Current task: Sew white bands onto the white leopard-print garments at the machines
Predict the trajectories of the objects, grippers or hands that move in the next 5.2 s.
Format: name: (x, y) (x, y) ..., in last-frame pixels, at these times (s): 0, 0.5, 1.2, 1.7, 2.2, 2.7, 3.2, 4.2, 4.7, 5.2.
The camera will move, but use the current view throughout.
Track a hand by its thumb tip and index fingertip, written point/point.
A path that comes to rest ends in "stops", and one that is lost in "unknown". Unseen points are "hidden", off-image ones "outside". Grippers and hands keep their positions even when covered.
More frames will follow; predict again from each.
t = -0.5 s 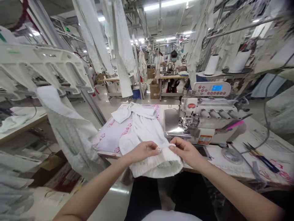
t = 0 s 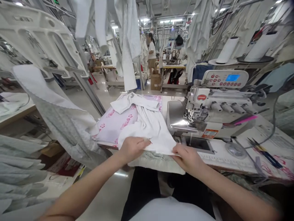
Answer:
white leopard-print pants with elastic waistband: (147, 128) (144, 128) (140, 131) (140, 132) (139, 131) (143, 130) (161, 127) (170, 128) (168, 119) (172, 133)
left hand: (146, 143)/(151, 142) (142, 150)/(144, 145) (128, 151)/(129, 149) (135, 156)/(137, 154) (126, 162)/(133, 160) (143, 121)/(144, 120) (186, 114)/(184, 114) (187, 109)/(188, 107) (191, 119)/(191, 117) (189, 176)/(181, 182)
right hand: (173, 152)/(174, 153) (164, 151)/(162, 151) (164, 154)/(158, 153) (156, 154)/(153, 154) (161, 153)/(159, 156) (157, 142)/(158, 144) (190, 145)/(186, 147) (194, 136)/(189, 138) (192, 130)/(191, 136) (191, 142)/(190, 150)

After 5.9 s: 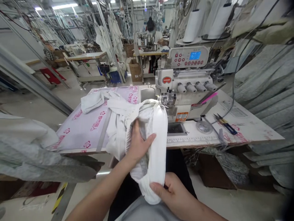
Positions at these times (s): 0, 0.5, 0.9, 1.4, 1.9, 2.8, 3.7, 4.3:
white leopard-print pants with elastic waistband: (134, 132) (134, 131) (136, 121) (132, 115) (134, 137) (134, 135) (134, 116) (137, 136)
left hand: (151, 133)/(144, 124) (129, 117)/(130, 114) (132, 98)/(135, 100) (148, 124)/(146, 125) (165, 220)/outside (129, 127)/(133, 125) (135, 95)/(135, 95) outside
right hand: (152, 185)/(152, 195) (154, 176)/(162, 184) (158, 147)/(161, 155) (159, 121)/(160, 127) (156, 172)/(157, 181) (156, 181)/(165, 195) (158, 127)/(162, 138) (157, 159)/(159, 173)

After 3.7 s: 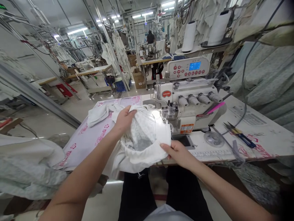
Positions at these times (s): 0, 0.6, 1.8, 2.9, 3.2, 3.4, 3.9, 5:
white leopard-print pants with elastic waistband: (136, 134) (138, 157) hidden (129, 138) (127, 135) (128, 140) (130, 158) (130, 139)
left hand: (136, 112)/(136, 111) outside (127, 157)/(131, 161) (135, 108)/(137, 111) (157, 141)/(152, 135) (160, 167)/(150, 171) (163, 209)/(162, 210) (137, 116)/(140, 118)
right hand: (162, 146)/(167, 156) (161, 187)/(165, 204) unknown

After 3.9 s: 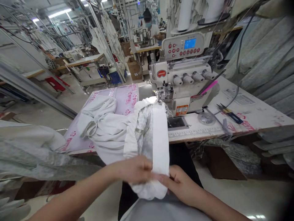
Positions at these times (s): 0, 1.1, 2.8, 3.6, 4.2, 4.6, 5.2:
white leopard-print pants with elastic waistband: (128, 135) (126, 119) (125, 116) (126, 119) (128, 126) (132, 133) (123, 125)
left hand: (158, 172)/(157, 174) (132, 97)/(135, 100) unknown
right hand: (157, 179)/(163, 192) (159, 135)/(164, 144) (159, 107)/(163, 115) (157, 124)/(158, 134) (156, 134)/(161, 147) (161, 155)/(165, 172) (153, 153)/(160, 169)

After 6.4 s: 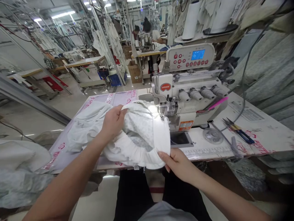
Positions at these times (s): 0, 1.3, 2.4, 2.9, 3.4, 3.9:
white leopard-print pants with elastic waistband: (123, 132) (118, 151) (124, 155) (125, 137) (121, 131) (116, 129)
left hand: (126, 109)/(124, 114) (155, 198)/(143, 201) (134, 144)/(126, 154) (133, 120)/(128, 126) (148, 118)/(145, 107) (146, 129)/(158, 121)
right hand: (159, 152)/(168, 169) (160, 142)/(165, 150) (164, 207)/outside (162, 160)/(167, 171) (160, 129)/(163, 142) (195, 137)/(188, 136)

